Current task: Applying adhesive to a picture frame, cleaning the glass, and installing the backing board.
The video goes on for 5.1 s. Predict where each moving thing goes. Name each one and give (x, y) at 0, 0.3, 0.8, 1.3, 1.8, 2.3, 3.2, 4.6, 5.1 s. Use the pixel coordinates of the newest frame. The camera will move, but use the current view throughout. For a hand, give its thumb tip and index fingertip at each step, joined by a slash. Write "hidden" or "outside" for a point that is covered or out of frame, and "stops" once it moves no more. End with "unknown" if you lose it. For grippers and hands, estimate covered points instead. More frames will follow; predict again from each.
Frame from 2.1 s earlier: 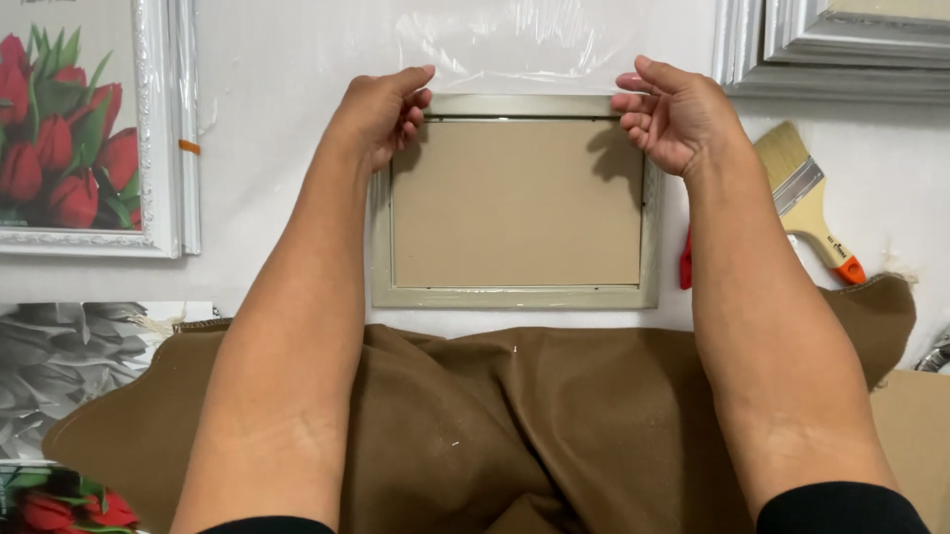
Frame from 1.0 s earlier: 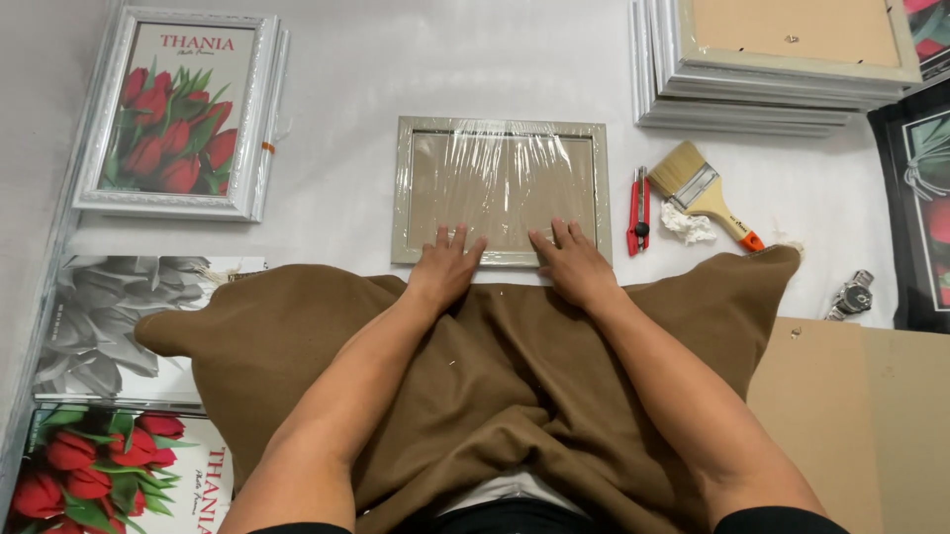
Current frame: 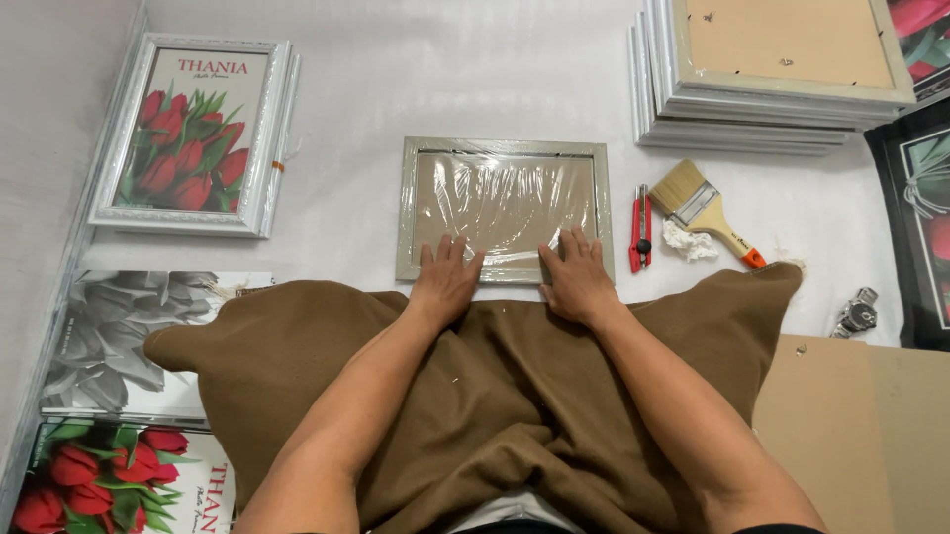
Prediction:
left hand: (471, 276)/(479, 251) (498, 285)/(493, 235) (494, 280)/(495, 239) (492, 280)/(493, 239) (491, 279)/(492, 240) (476, 275)/(481, 247) (449, 258)/(447, 252) (503, 180)/(476, 146) (476, 236)/(443, 197)
right hand: (541, 286)/(540, 247) (520, 286)/(520, 238) (524, 281)/(521, 241) (523, 281)/(520, 241) (521, 280)/(520, 241) (532, 279)/(530, 250) (549, 277)/(557, 242) (508, 188)/(539, 148) (546, 248)/(569, 206)

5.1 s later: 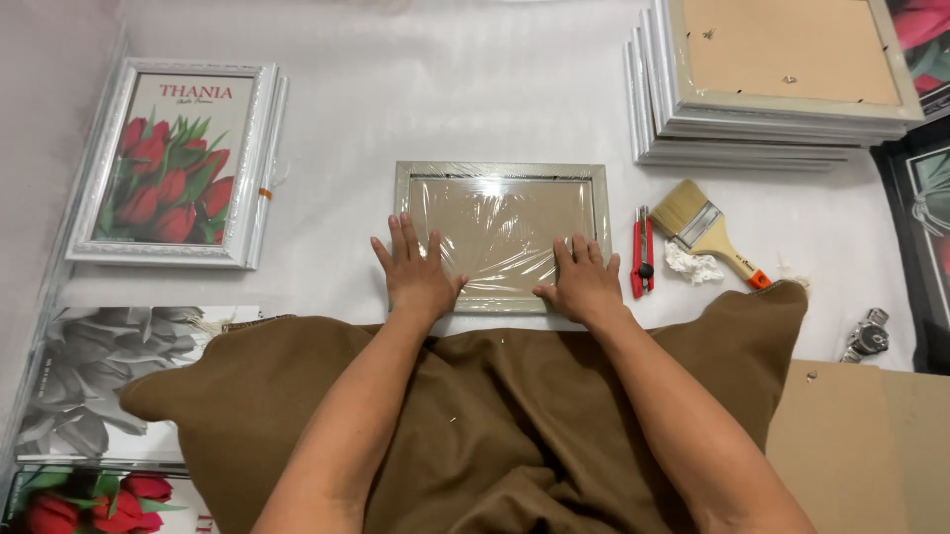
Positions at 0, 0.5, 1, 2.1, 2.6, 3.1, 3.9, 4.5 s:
clear plastic film: (502, 236) (467, 220) stops
brown backing board with metal hangers: (828, 460) (828, 460) (828, 460) outside outside outside (919, 497) (610, 268)
left hand: (465, 275)/(430, 234) (451, 303)/(427, 261) (699, 444)/(712, 415) (861, 458)/(860, 438) (901, 510)/(931, 463) outside/(924, 517) (784, 415)/(773, 385) (476, 249)/(487, 254)
right hand: (537, 284)/(560, 240) (568, 295)/(576, 277) (828, 532)/(837, 510) outside outside outside outside (712, 304)/(764, 261)

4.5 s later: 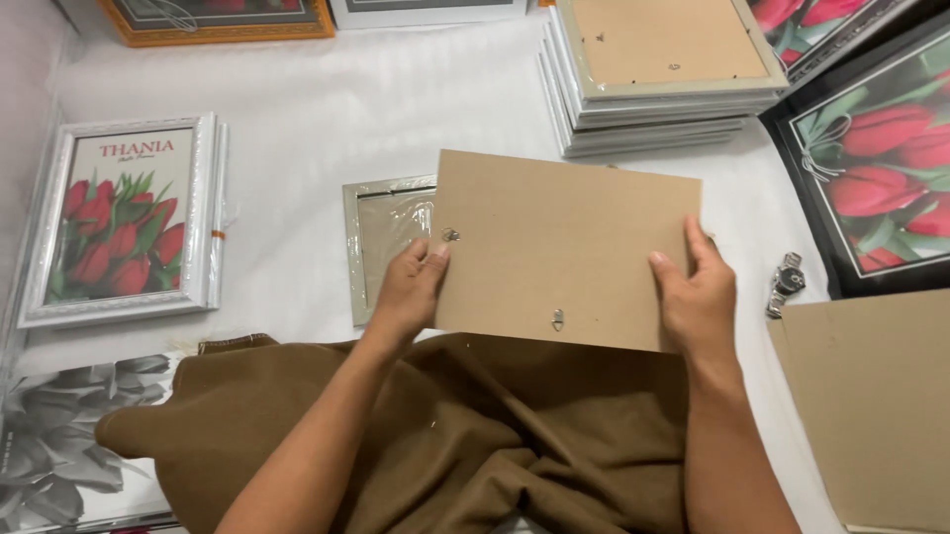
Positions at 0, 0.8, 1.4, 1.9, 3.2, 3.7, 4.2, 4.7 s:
brown backing board with metal hangers: (564, 249) (462, 233) (465, 233) (467, 240) (445, 260) (458, 257) (452, 241) (478, 268)
left hand: (441, 249)/(452, 252) (357, 234)/(380, 252) (362, 240)/(380, 264) (365, 247)/(387, 250) (275, 252)/(338, 218) (358, 282)/(362, 279) (353, 272)/(357, 272) (358, 264)/(357, 255)
right hand: (653, 262)/(689, 218) (527, 227)/(547, 189) (528, 230)/(546, 193) (361, 260)/(358, 229) (539, 247)/(539, 240) (551, 254)/(553, 238) (551, 251)/(554, 228) (579, 230)/(588, 222)

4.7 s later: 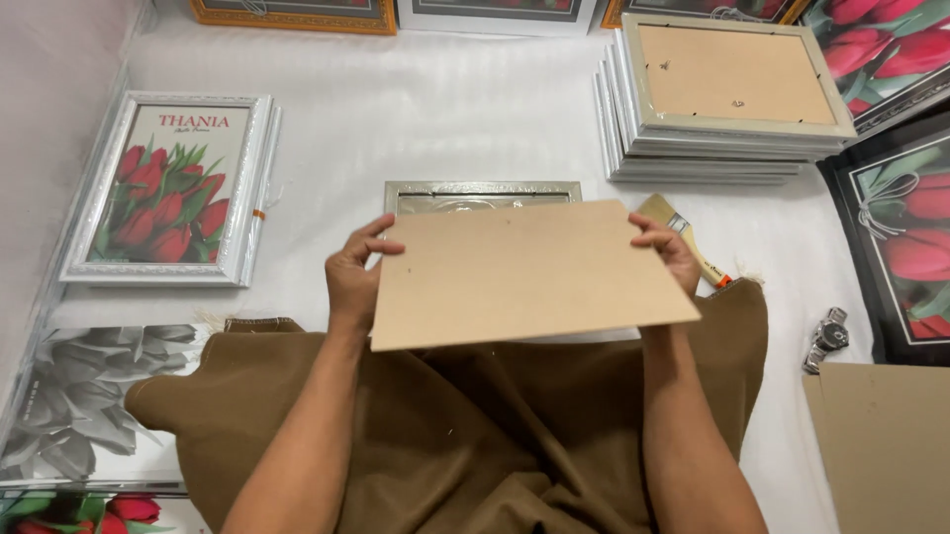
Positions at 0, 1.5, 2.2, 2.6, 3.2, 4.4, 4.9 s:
brown backing board with metal hangers: (520, 271) (486, 220) (481, 227) (482, 230) (479, 222) (477, 224) (476, 229)
left hand: (403, 254)/(403, 244) (487, 331)/(481, 296) (489, 327)/(485, 287) (487, 324)/(484, 285) (463, 298)/(447, 286) (399, 265)/(390, 262) (384, 266)/(366, 260)
right hand: (630, 245)/(639, 237) (584, 232)/(588, 209) (574, 242)/(585, 217) (573, 245)/(585, 217) (569, 246)/(583, 218) (553, 255)/(570, 228) (563, 254)/(583, 239)

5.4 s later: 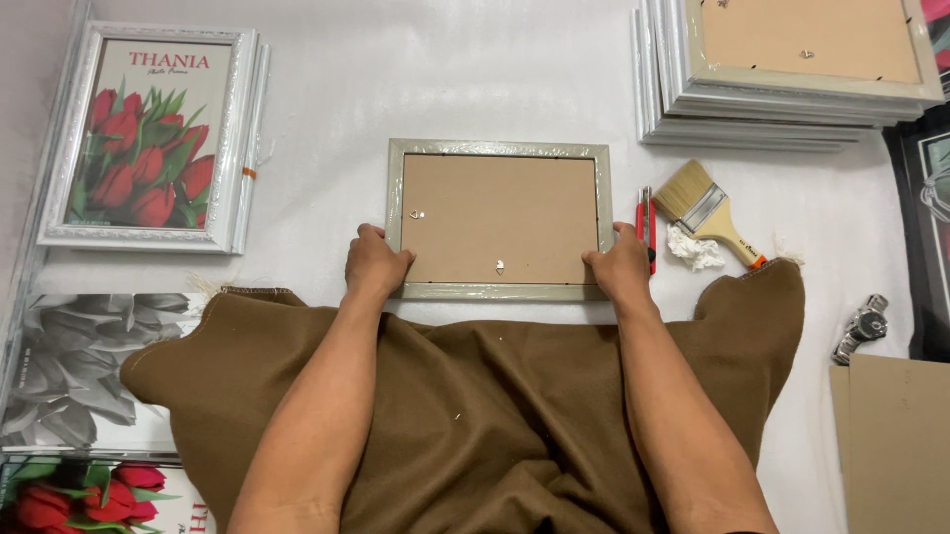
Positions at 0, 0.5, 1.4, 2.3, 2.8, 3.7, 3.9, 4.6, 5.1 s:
left hand: (408, 256)/(380, 239) (470, 273)/(451, 231) (466, 204)/(435, 150) (468, 202)/(437, 150) (468, 202)/(437, 149) (464, 206)/(430, 161) (460, 230)/(441, 203) (428, 270)/(423, 273) (420, 265)/(420, 269)
right hand: (585, 255)/(616, 227) (539, 258)/(552, 228) (529, 209)/(557, 150) (527, 207)/(554, 155) (529, 208)/(555, 157) (529, 208)/(560, 157) (539, 235)/(557, 205) (568, 279)/(567, 281) (567, 280)/(566, 281)

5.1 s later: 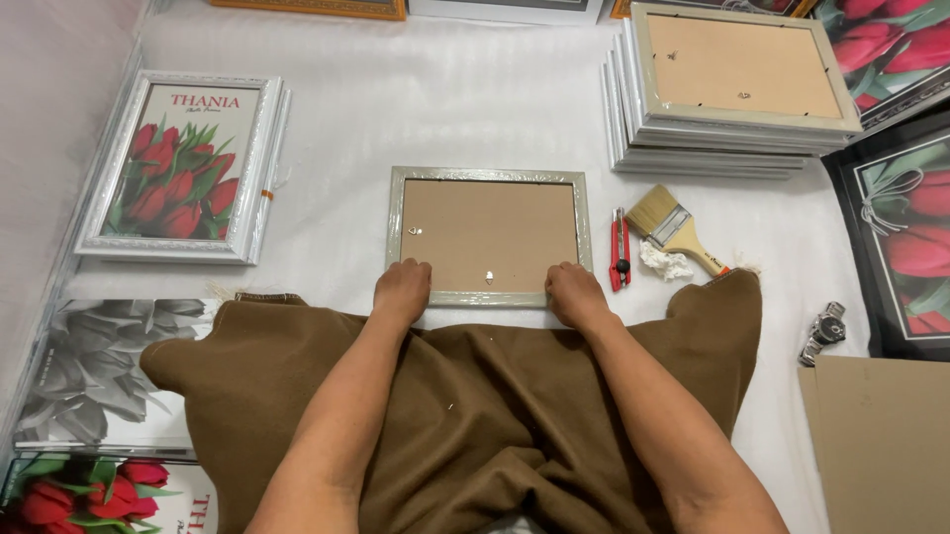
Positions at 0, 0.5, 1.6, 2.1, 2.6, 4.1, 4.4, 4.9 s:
left hand: (420, 276)/(421, 281) (446, 276)/(438, 260) (465, 245)/(433, 174) (465, 248)/(432, 176) (464, 247)/(431, 177) (401, 229)/(398, 233) (401, 229)/(398, 234) (394, 229)/(390, 234)
right hand: (554, 290)/(553, 292) (533, 280)/(541, 267) (519, 235)/(542, 179) (519, 236)/(541, 181) (518, 236)/(540, 183) (578, 230)/(581, 234) stops

